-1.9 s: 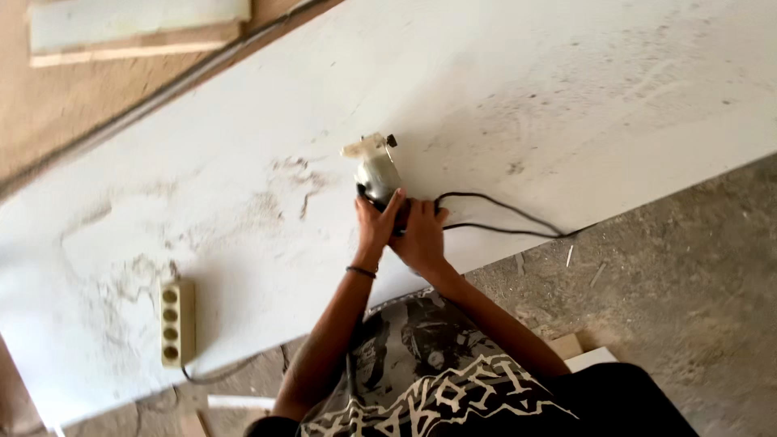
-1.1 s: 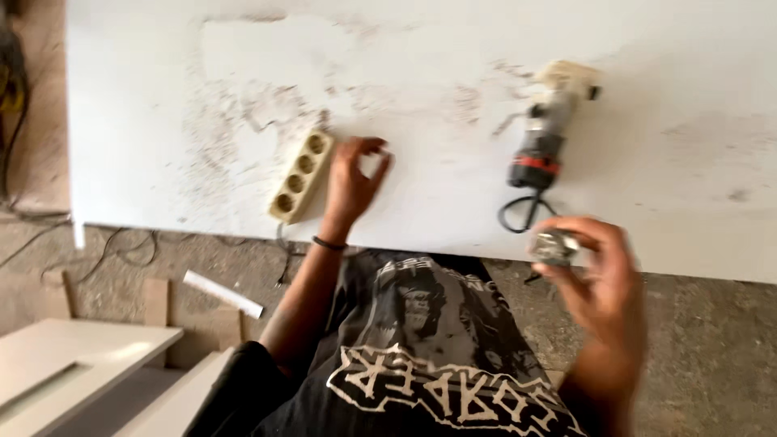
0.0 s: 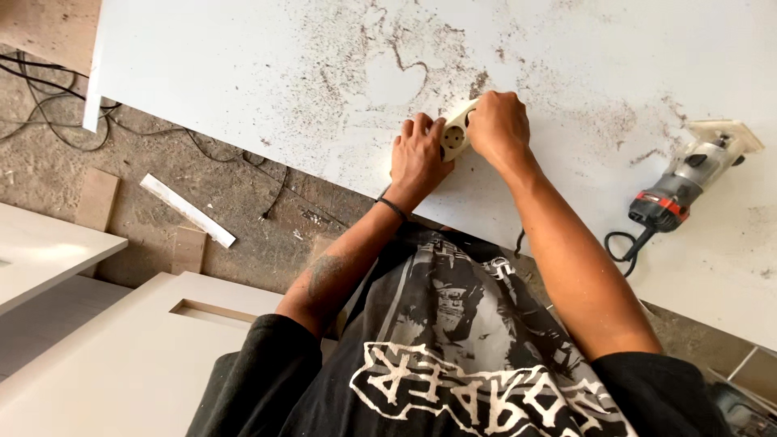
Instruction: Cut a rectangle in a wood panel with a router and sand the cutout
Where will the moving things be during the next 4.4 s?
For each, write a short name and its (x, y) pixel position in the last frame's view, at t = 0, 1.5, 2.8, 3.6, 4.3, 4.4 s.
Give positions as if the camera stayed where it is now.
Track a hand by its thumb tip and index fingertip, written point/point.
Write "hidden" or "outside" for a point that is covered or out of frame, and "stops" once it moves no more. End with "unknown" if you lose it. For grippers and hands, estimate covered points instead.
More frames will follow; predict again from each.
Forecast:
corded trim router: (688, 180) (682, 233) (446, 285) (517, 328) (560, 338) (574, 338)
cream power strip: (453, 134) (454, 165) stops
left hand: (446, 166)/(441, 125) (751, 304)/(733, 222) (427, 322)/(483, 316) (515, 379)/(527, 380) (575, 386)/(572, 386) (613, 426)/(608, 399)
right hand: (476, 121)/(483, 121) (711, 286)/(738, 223) (564, 291)/(553, 266) (645, 345)/(636, 322) (717, 348)/(708, 322) (727, 305)/(694, 301)

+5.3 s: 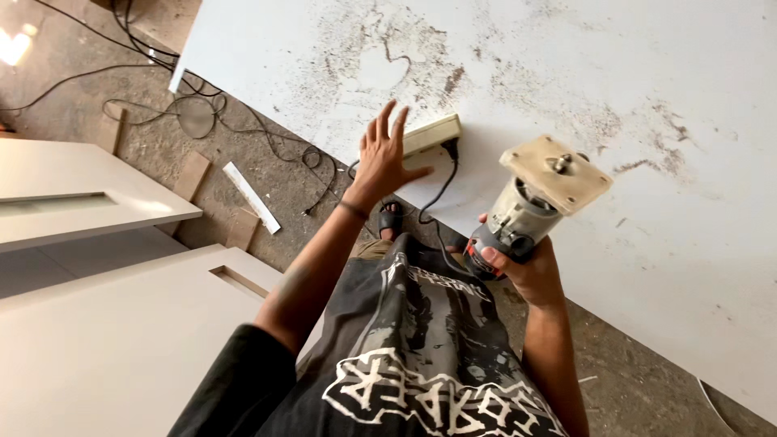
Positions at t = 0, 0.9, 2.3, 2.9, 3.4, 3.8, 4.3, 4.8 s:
corded trim router: (527, 216) (262, 16) (276, 6) outside stops
cream power strip: (422, 137) outside (209, 9) stops
left hand: (432, 172)/(406, 108) (232, 20)/(213, 20) outside outside outside outside outside outside
right hand: (478, 255)/(493, 215) (240, 28)/(250, 39) (253, 25)/(290, 17) outside outside outside (268, 31)/(276, 23) outside

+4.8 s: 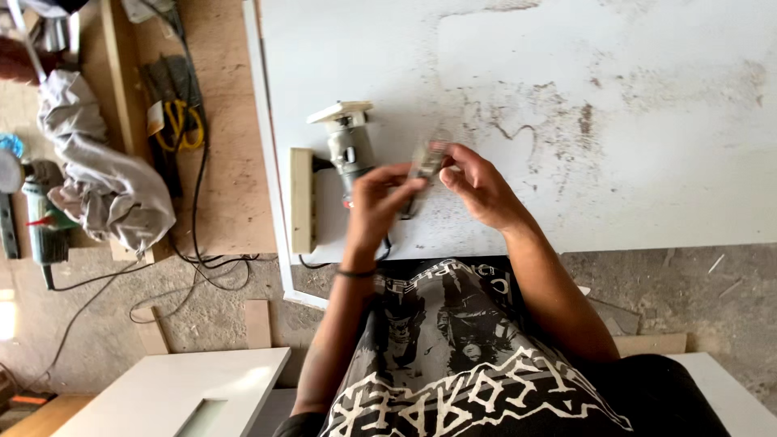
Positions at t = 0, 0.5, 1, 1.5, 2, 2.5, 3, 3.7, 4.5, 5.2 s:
metal utility knife: (422, 172) (551, 37) (519, 36) (487, 46) (514, 24) (499, 37) (503, 24) (523, 20) (518, 100) (557, 33)
left hand: (430, 186)/(420, 174) (449, 102)/(427, 68) (445, 114)/(423, 74) (444, 115)/(422, 77) (445, 106)/(423, 74) (445, 105)/(423, 75) (445, 106)/(424, 74) (447, 107)/(425, 79) (448, 107)/(427, 74) (487, 110)/(480, 81)
right hand: (432, 172)/(423, 164) (534, 22)/(530, 39) (496, 19)/(499, 59) (472, 36)/(474, 67) (496, 11)/(507, 48) (485, 31)/(496, 62) (486, 15)/(498, 50) (502, 15)/(506, 51) (506, 108)/(489, 66) (530, 39)/(524, 55)

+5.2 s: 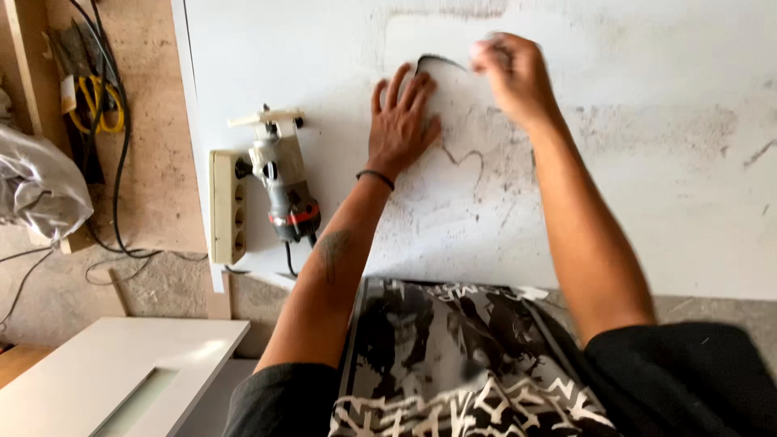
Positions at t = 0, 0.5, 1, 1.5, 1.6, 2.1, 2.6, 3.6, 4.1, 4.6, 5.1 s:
corded trim router: (283, 178) (283, 178) (283, 178) (283, 178) (283, 178) (283, 178) (283, 178) (313, 208) (442, 238) (543, 281) (545, 249)
metal utility knife: (498, 56) (482, 45) (489, 55) (497, 148) (480, 176) (427, 161) (146, 192) (124, 188) stops
left hand: (437, 118)/(432, 84) (439, 114)/(439, 82) (435, 118)/(436, 89) (435, 120)/(430, 85) (434, 118)/(426, 82) (424, 132)/(455, 145) (163, 183)/(144, 173) (273, 231)/(302, 190) (413, 293)/(446, 227) (559, 295)/(576, 255) (446, 209)/(447, 184)
right hand: (477, 51)/(471, 68) (456, 36)/(462, 69) (460, 43)/(472, 83) (486, 157)/(489, 159) (478, 187)/(475, 180) (534, 86)/(551, 74) (329, 203)/(344, 180) (282, 251)/(310, 219) (450, 309)/(493, 249) (562, 292)/(502, 277) (569, 279)/(526, 227)

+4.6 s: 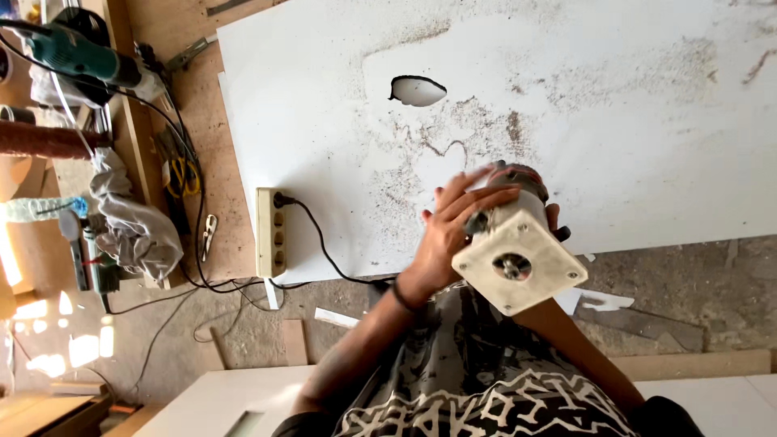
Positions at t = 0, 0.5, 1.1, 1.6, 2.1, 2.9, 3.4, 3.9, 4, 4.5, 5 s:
corded trim router: (512, 228) (513, 202) (449, 212) (380, 260) (420, 273) (453, 231) (461, 96) (447, 82) (442, 82) (442, 89) (435, 91)
left hand: (514, 227)/(517, 188) (404, 177)/(409, 163) (466, 228)/(460, 168) (382, 290)/(397, 221) (402, 352)/(387, 253) (489, 287)/(463, 223) (391, 159)/(374, 135) (366, 117)/(341, 91) stops
right hand: (521, 228)/(471, 229) (523, 214)/(485, 184) (429, 241)/(438, 232) (367, 297)/(374, 277) (372, 282)/(403, 263) (399, 223)/(426, 204) (416, 109)/(448, 79) (397, 96)/(429, 63) (399, 100)/(424, 67) (409, 101)/(422, 77) (404, 100)/(415, 76)

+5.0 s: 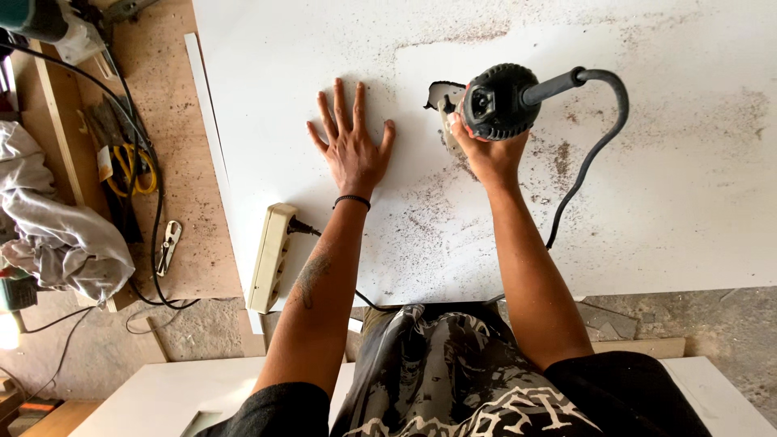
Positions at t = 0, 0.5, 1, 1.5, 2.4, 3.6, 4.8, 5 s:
corded trim router: (492, 107) (476, 111) (467, 120) (451, 124) (420, 129) (407, 42) (391, 20) (394, 25)
left hand: (389, 123)/(359, 85) (360, 97)/(344, 60) (339, 50)/(325, 9) (338, 42)/(325, 0) (336, 42)/outside (334, 49)/(327, 4) (326, 48)/(323, 7) (326, 48)/(324, 6)
right hand: (455, 114)/(476, 87) (437, 125)/(462, 95) (430, 126)/(449, 100) (414, 126)/(432, 103) (383, 136)/(395, 113) (353, 52)/(387, 24) (366, 40)/outside (372, 44)/(410, 3)

